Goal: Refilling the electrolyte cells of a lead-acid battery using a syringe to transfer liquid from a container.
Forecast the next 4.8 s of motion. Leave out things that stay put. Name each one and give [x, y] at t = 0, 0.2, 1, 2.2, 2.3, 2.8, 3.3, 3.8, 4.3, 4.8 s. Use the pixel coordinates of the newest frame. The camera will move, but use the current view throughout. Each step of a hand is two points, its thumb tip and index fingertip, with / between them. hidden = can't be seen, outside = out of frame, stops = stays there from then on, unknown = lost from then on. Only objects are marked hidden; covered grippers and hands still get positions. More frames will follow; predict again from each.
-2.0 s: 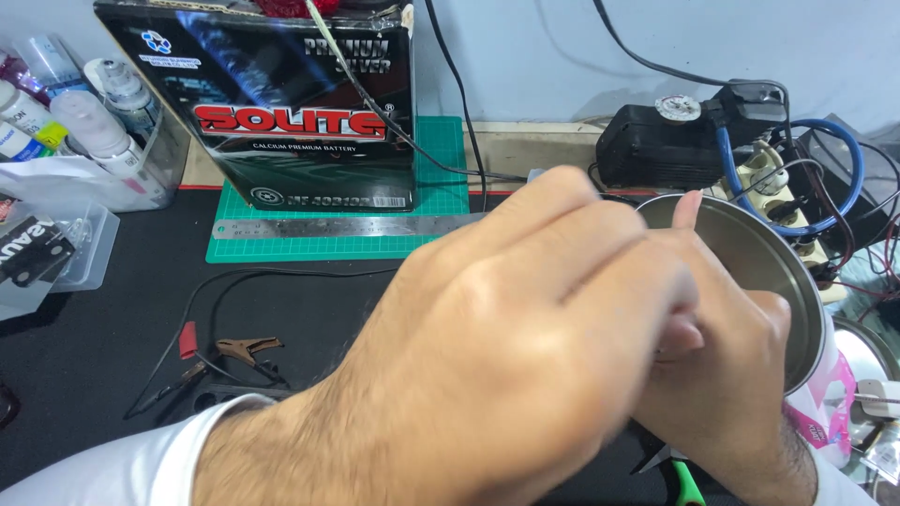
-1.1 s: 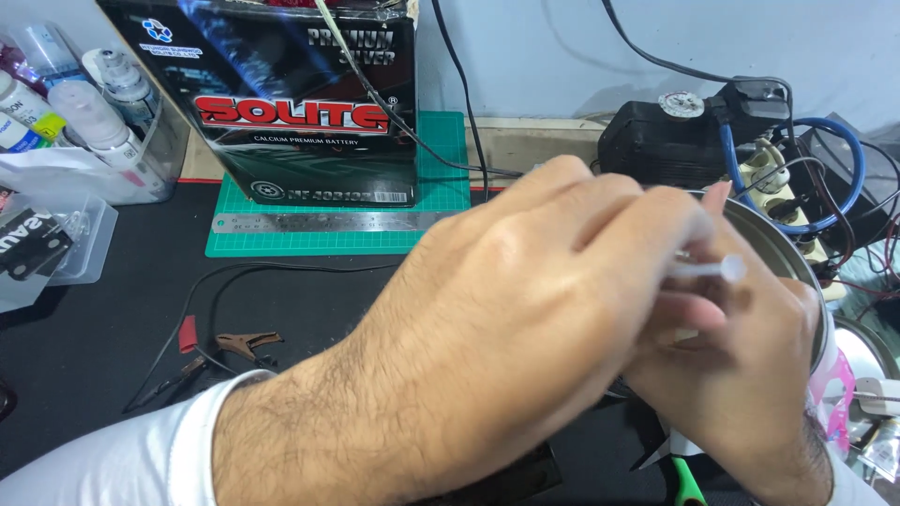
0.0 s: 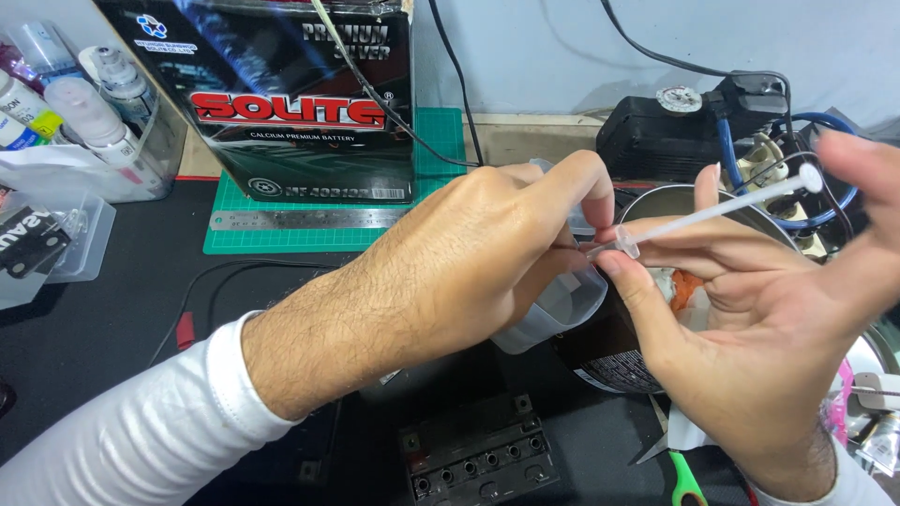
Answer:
clear plastic syringe: [626, 243] [616, 246] [605, 249] [599, 263] [597, 264] [601, 260] [606, 255] [614, 252] [616, 253] [628, 244]
left hand: [586, 259]/[589, 226] [587, 266]/[588, 229] [589, 271]/[592, 241] [554, 252]/[564, 274] [546, 256]/[566, 273] [550, 259]/[570, 273] [546, 255]/[570, 272] [593, 253]/[582, 260] [589, 252]/[589, 261] [541, 272]/[594, 249]
right hand: [615, 248]/[797, 155] [613, 253]/[768, 180] [607, 244]/[653, 259] [637, 244]/[659, 275] [690, 249]/[708, 275] [735, 246]/[766, 256] [692, 229]/[746, 189] [696, 223]/[763, 185] [704, 222]/[805, 175] [730, 215]/[821, 180]

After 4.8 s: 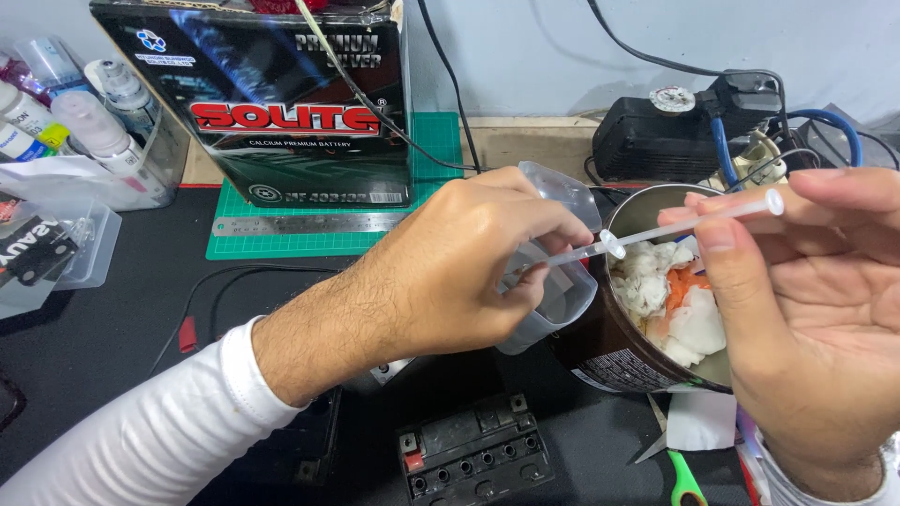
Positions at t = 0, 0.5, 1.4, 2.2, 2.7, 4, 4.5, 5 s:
clear plastic syringe: [612, 245] [611, 245] [612, 253] [608, 255] [608, 251] [613, 256] [612, 266] [594, 264]
left hand: [528, 273]/[579, 250] [539, 258]/[573, 252] [526, 260]/[557, 268] [554, 268]/[565, 272] [532, 261]/[568, 264] [533, 258]/[574, 269] [528, 270]/[567, 275] [526, 243]/[557, 276]
right hand: [711, 214]/[796, 179] [706, 215]/[791, 169] [721, 221]/[751, 213] [728, 222]/[752, 221] [675, 216]/[770, 167] [661, 237]/[794, 186] [652, 243]/[682, 264] [610, 262]/[699, 246]

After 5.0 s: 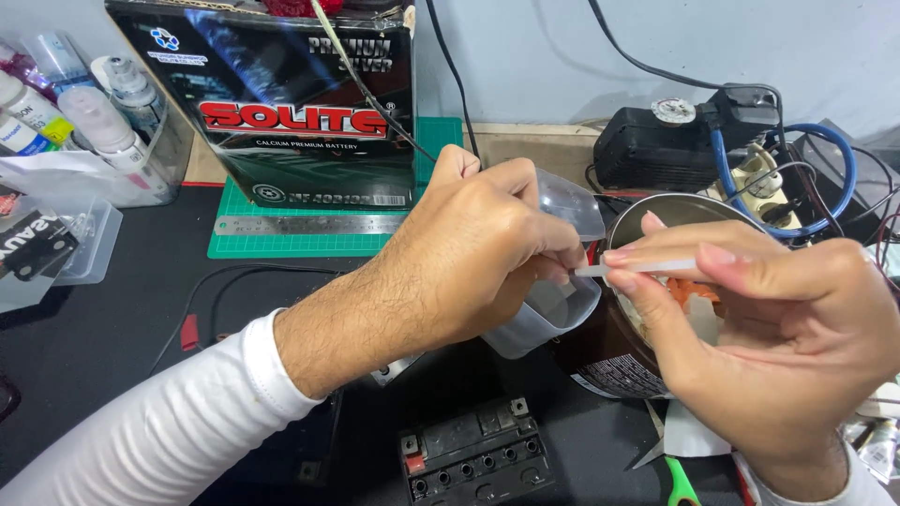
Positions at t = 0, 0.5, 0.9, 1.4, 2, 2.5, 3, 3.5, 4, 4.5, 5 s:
clear plastic syringe: [602, 270] [603, 263] [596, 260] [599, 268] [606, 274] [590, 273] [596, 260] [606, 249] [613, 247] [747, 243] [725, 246]
left hand: [534, 247]/[564, 281] [539, 264]/[565, 275] [554, 260]/[559, 275] [536, 244]/[571, 273] [544, 262]/[575, 278] [555, 264]/[563, 283] [563, 263]/[565, 274] [573, 252]/[581, 248] [569, 210]/[592, 197] [747, 229]/[716, 187] [637, 253]/[703, 226]
right hand: [618, 268]/[708, 253] [643, 253]/[709, 241] [627, 256]/[723, 249] [674, 231]/[660, 260] [678, 233]/[666, 270] [628, 263]/[703, 280] [649, 259]/[741, 216] [614, 258]/[719, 155] [616, 261]/[717, 149] [626, 269]/[714, 163] [607, 278]/[688, 170]

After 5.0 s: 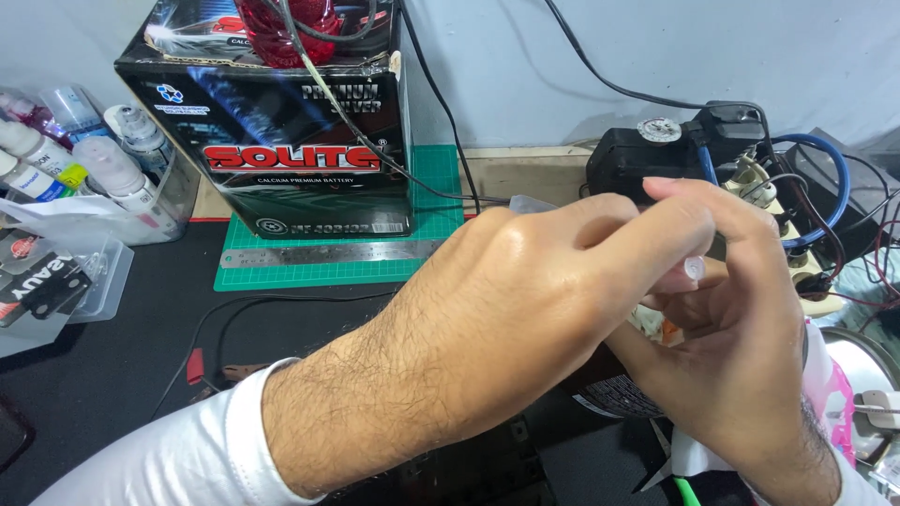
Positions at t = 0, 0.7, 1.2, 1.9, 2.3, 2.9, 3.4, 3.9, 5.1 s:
clear plastic syringe: [692, 268] [682, 256] [650, 273] [562, 466] outside outside outside outside outside
left hand: [607, 279]/[662, 254] [598, 288]/[665, 247] [407, 443]/[389, 381] outside/[366, 500] outside/[377, 475] outside outside outside outside
right hand: [589, 301]/[655, 196] [582, 311]/[647, 216] [615, 275]/[645, 280] [537, 486]/[549, 467] outside/[507, 504] outside outside outside outside/[500, 495]

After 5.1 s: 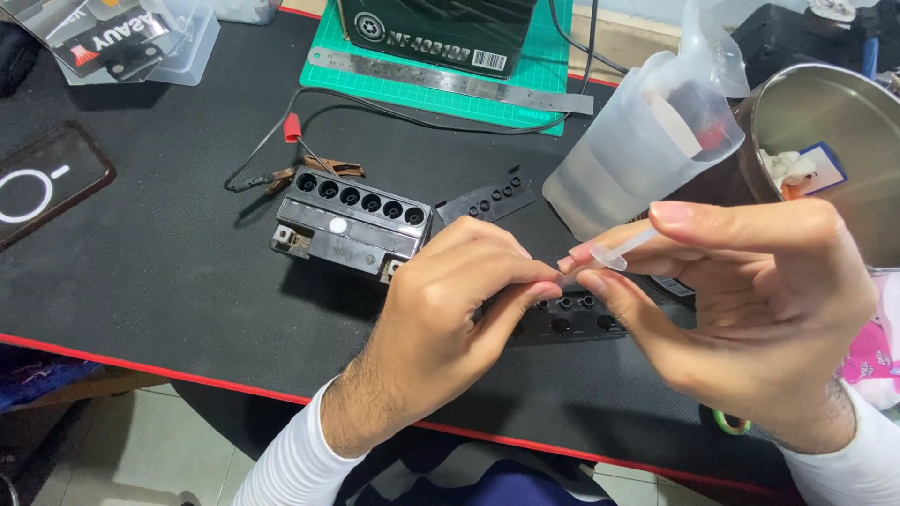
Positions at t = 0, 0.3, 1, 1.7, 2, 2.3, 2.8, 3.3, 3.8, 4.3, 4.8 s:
clear plastic syringe: [606, 259] [603, 259] [593, 263] [585, 262] [584, 261] [578, 259] outside hidden hidden hidden hidden
left hand: [557, 284]/[551, 279] [558, 283]/[547, 279] [555, 282]/[547, 280] [553, 280]/[545, 279] [555, 282]/[546, 277] [549, 280]/[545, 271] [751, 162]/[737, 121] outside [660, 22]/[745, 5] outside/[754, 1] outside
right hand: [579, 287]/[678, 220] [582, 286]/[666, 235] [575, 286]/[633, 252] [576, 278]/[623, 250] [576, 266]/[620, 241] [574, 261]/[610, 200] outside [741, 79]/[757, 38] [735, 65]/[741, 52] [752, 66]/[776, 66] [763, 66]/[799, 70]

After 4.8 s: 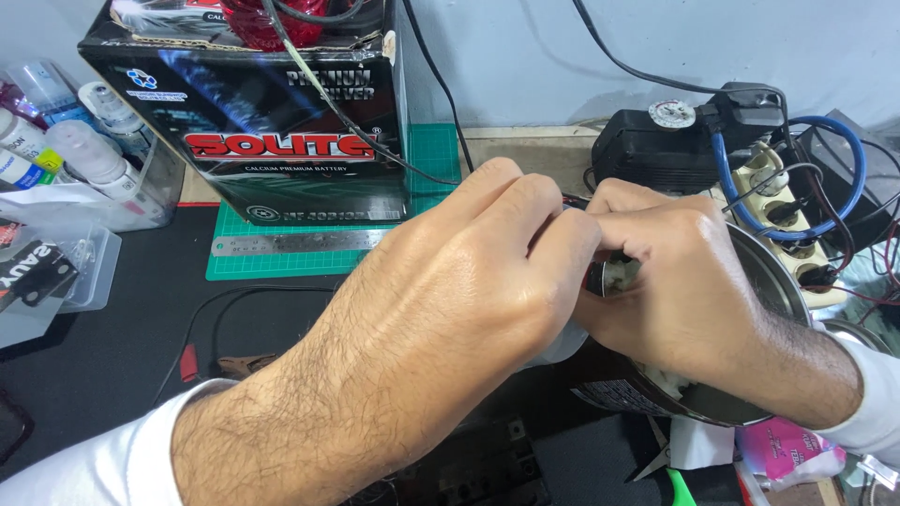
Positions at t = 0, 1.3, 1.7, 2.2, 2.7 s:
left hand: [487, 241]/[536, 271] [465, 258]/[543, 266] [464, 272]/[537, 282] [478, 254]/[542, 286] [496, 238]/[532, 281]
right hand: [580, 272]/[602, 290] [588, 277]/[598, 288] [598, 286]/[613, 294] [585, 281]/[607, 291] [550, 284]/[600, 301]

